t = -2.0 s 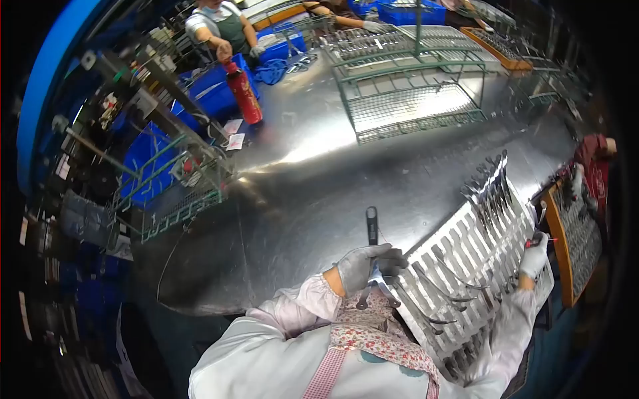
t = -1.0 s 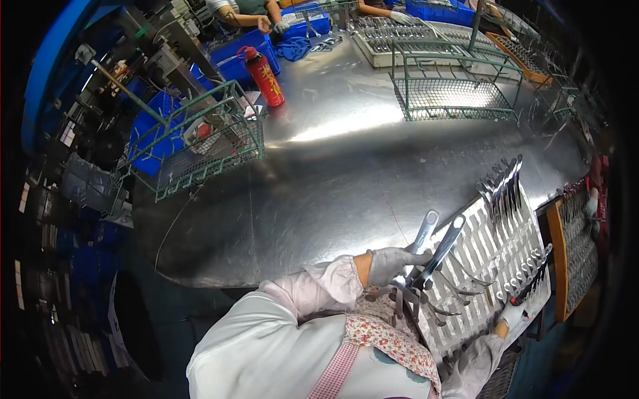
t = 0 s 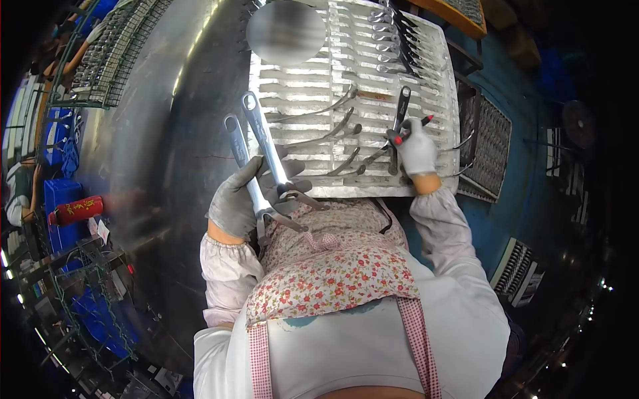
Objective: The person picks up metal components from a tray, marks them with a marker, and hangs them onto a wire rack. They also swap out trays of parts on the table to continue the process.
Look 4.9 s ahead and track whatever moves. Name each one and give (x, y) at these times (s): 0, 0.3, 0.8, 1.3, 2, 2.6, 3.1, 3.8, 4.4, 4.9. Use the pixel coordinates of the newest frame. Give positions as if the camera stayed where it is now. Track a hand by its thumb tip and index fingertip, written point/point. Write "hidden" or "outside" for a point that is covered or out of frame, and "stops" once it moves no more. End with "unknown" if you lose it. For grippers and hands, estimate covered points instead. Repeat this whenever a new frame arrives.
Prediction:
red and black marker: (413, 130) (419, 117) (371, 119) (419, 57) (389, 142) (399, 132) (339, 167) (329, 122) (340, 163) (347, 167)
Y-shaped metal handle: (250, 177) (276, 160) (284, 159) (239, 180) (220, 190) (236, 191) (244, 196) (216, 211) (193, 209) (224, 253)
Y-shaped metal handle: (269, 150) (299, 138) (313, 123) (259, 140) (234, 143) (252, 148) (269, 157) (225, 169) (210, 173) (250, 233)
Y-shaped metal handle: (398, 125) (409, 107) (300, 134) (249, 153) (224, 161) (241, 164) (251, 168) (218, 185) (204, 187) (241, 238)
Y-shaped metal handle: hidden hidden hidden hidden (380, 125) (382, 119) (297, 155) (295, 132) (305, 192) (303, 192)
left hand: (251, 157)/(283, 152) (285, 149)/(314, 147) (301, 152)/(323, 154) (236, 167)/(276, 159) (193, 176)/(241, 154) (212, 175)/(258, 156) (215, 174)/(255, 156) (189, 194)/(233, 175) (214, 218)/(208, 201) (236, 227)/(231, 220)
right hand: (392, 135)/(405, 126) (402, 121)/(412, 111) (362, 114)/(357, 96) (404, 63)/(411, 53) (390, 157)/(379, 148) (374, 151)/(387, 130) (320, 186)/(320, 156) (313, 137)/(301, 128) (314, 193)/(309, 190) (313, 191)/(306, 197)

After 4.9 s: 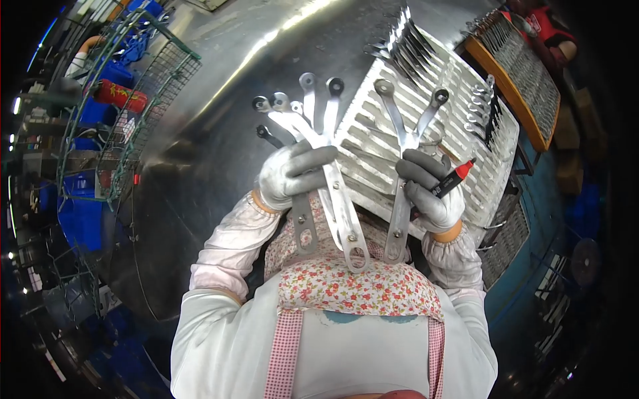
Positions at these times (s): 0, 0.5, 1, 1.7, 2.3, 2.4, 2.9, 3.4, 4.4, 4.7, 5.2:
red and black marker: (448, 183) (469, 164) (458, 153) (419, 84) (466, 103) (455, 104) (463, 136) (456, 223) (448, 200) (438, 173) (366, 128)
Y-shaped metal handle: (300, 199) (307, 193) (318, 196) (318, 198) (322, 204) (324, 206) (322, 206) (306, 195) (235, 153) (219, 165) (126, 289)
Y-shaped metal handle: (337, 195) (343, 178) (358, 190) (365, 189) (376, 197) (372, 197) (358, 201) (346, 187) (264, 124) (231, 138) (110, 269)
Y-shaped metal handle: (326, 195) (331, 183) (344, 196) (348, 194) (348, 198) (351, 201) (344, 201) (332, 191) (256, 144) (231, 154) (123, 273)
Y-shaped metal handle: (404, 185) (427, 166) (445, 152) (401, 67) (447, 87) (437, 85) (441, 130) (416, 173) (387, 191) (378, 168) (354, 119)
left hand: (324, 183)/(331, 174) (326, 184)/(342, 171) (339, 198)/(351, 176) (333, 187)/(349, 178) (343, 187)/(359, 185) (344, 190)/(361, 188) (334, 193)/(350, 185) (326, 182)/(333, 170) (277, 143)/(274, 126) (256, 158)/(255, 147) (137, 263)/(142, 256)
right hand: (408, 189)/(412, 188) (421, 166)/(434, 164) (433, 152)/(451, 144) (379, 94)/(388, 74) (421, 105)/(429, 82) (413, 107)/(417, 81) (436, 136)/(441, 123) (415, 218)/(411, 216) (389, 215)/(398, 214) (395, 192)/(407, 185) (350, 130)/(351, 116)

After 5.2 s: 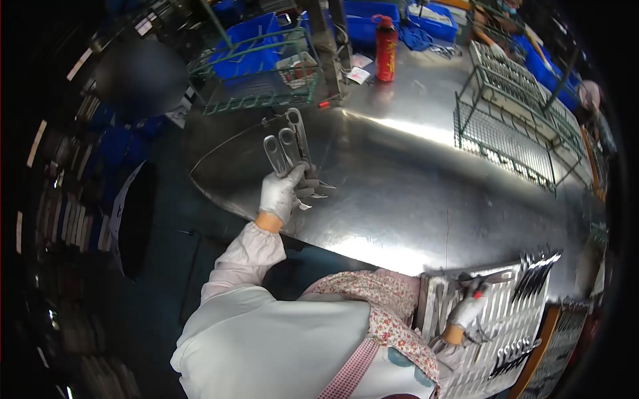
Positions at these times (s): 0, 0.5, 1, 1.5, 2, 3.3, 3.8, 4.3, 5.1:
red and black marker: (479, 292) (474, 301) (466, 298) (466, 303) (466, 303) (457, 260) (464, 280) (468, 281) (479, 315)
Y-shaped metal handle: (283, 170) (253, 146) (218, 127) (234, 122) (236, 110) (311, 130) stops
Y-shaped metal handle: (303, 145) (295, 126) stops
Y-shaped metal handle: (295, 158) (270, 134) (345, 133) stops
Y-shaped metal handle: (481, 281) (485, 281) (467, 274) (467, 280) (467, 279) (423, 190) (390, 113) (391, 115) (394, 132)
left hand: (302, 165)/(307, 166) (270, 134)/(279, 136) (229, 119)/(232, 117) (248, 123)/(249, 115) (249, 112)/(257, 115) (434, 191)/(428, 196) (380, 94)/(383, 100) (380, 102)/(383, 105) (392, 113)/(387, 110)
right hand: (474, 283)/(481, 277) (471, 286)/(477, 280) (458, 283)/(461, 279) (458, 288)/(461, 284) (457, 289)/(460, 284) (453, 254)/(466, 248) (456, 277)/(466, 265) (463, 274)/(470, 267) (472, 304)/(483, 299)

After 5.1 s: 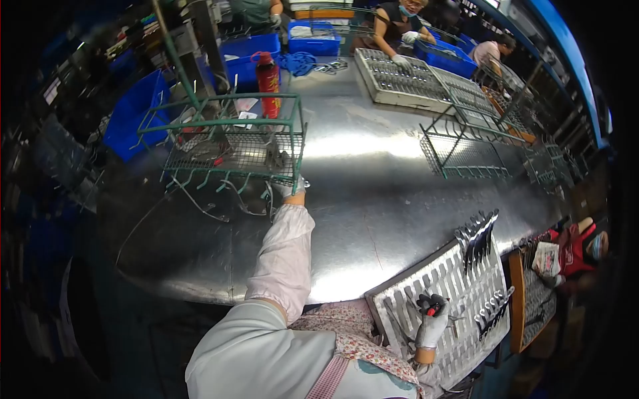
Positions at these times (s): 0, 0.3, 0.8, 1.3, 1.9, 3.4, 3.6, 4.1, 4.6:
red and black marker: (435, 309) (448, 328) (482, 348) (496, 341) (472, 353) (477, 365) (465, 359) (437, 348) (437, 339)
bunch of Y-shaped metal handles: hidden hidden (483, 269) (482, 258) (489, 239) (474, 290) (452, 304) (436, 309) (432, 304)
Y-shaped metal handle: hidden hidden hidden (495, 333) (472, 349) (478, 360) (475, 343) (441, 329) (438, 319)
left hand: (283, 157)/(277, 154) (325, 180)/(307, 174) (449, 277)/(446, 273) (465, 263)/(471, 258) (470, 254)/(472, 250) (456, 295)/(452, 297) (437, 310)/(433, 316) (425, 308)/(428, 310) (420, 276)/(428, 300)
right hand: (424, 303)/(433, 295) (442, 322)/(449, 315) (480, 340)/(488, 340) (496, 342)/(504, 337) (464, 352)/(473, 349) (471, 354)/(475, 359) (457, 350)/(467, 346) (421, 339)/(434, 334) (423, 333)/(433, 329)

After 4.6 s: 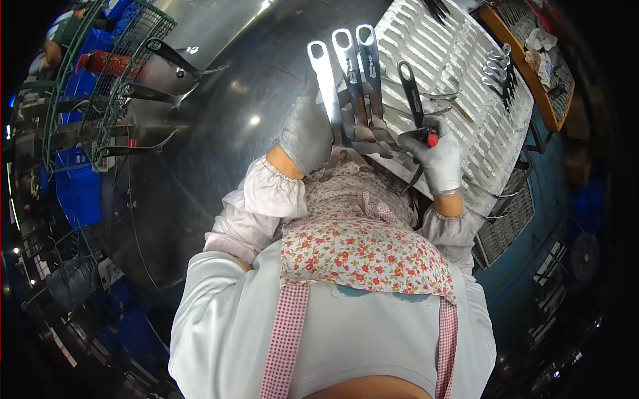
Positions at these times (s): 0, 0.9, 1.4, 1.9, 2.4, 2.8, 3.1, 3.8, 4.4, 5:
red and black marker: (432, 137) (423, 86) (449, 119) (456, 148) (456, 150) (459, 149) (407, 150) (440, 129) (412, 111) (468, 46)
bunch of Y-shaped metal handles: (351, 92) (317, 85) (301, 73) (340, 136) (334, 137) (331, 126) (373, 0) (432, 32) (414, 24) (294, 40)
Y-shaped metal handle: (415, 108) (392, 82) (414, 127) (412, 137) (411, 140) (412, 143) (352, 145) (367, 158) (364, 149) (446, 30)
left hand: (312, 67)/(368, 89) (303, 83)/(324, 72) (297, 78)/(327, 77) (340, 146)/(341, 133) (329, 141)/(342, 129) (335, 129)/(340, 113) (382, 21)/(395, 14) (440, 57)/(445, 59) (418, 36)/(430, 52) (317, 65)/(323, 51)
right hand: (406, 137)/(418, 125) (416, 84)/(391, 79) (412, 131)/(421, 120) (412, 160)/(415, 156) (411, 159)/(414, 159) (411, 162)/(417, 157) (360, 178)/(363, 173) (413, 116)/(413, 103) (408, 149)/(389, 127) (468, 61)/(456, 42)

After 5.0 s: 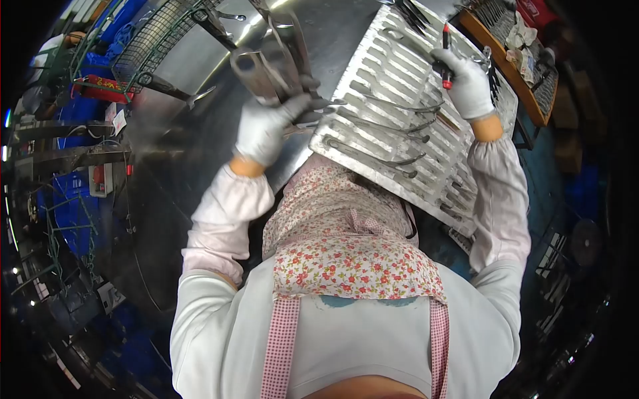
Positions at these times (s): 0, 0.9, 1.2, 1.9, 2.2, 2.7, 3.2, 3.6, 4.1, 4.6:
red and black marker: (446, 58) (370, 99) (358, 158) (444, 128) (414, 130) (375, 123) (387, 132) (429, 131) (432, 135) (418, 136)
bunch of Y-shaped metal handles: (280, 75) (307, 152) (318, 155) (295, 155) (293, 152) (270, 140) (166, 65) (181, 3) (174, 17) hidden
Y-shaped metal handle: hidden hidden (346, 160) (415, 149) (387, 137) (367, 131) (379, 136) (416, 138) (420, 141) (406, 139)
left hand: (303, 94)/(308, 80) (305, 165)/(318, 156) (316, 164)/(340, 155) (303, 166)/(322, 160) (300, 161)/(316, 158) (278, 149)/(287, 133) (168, 53)/(179, 61) outside (187, 9)/outside (218, 41)/(202, 38)
right hand: (448, 73)/(434, 56) (367, 122)/(350, 119) (354, 184)/(339, 182) (416, 159)/(421, 152) (395, 148)/(399, 134) (361, 131)/(366, 126) (371, 148)/(379, 137) (412, 141)/(421, 131) (417, 144)/(425, 132) (399, 152)/(406, 135)

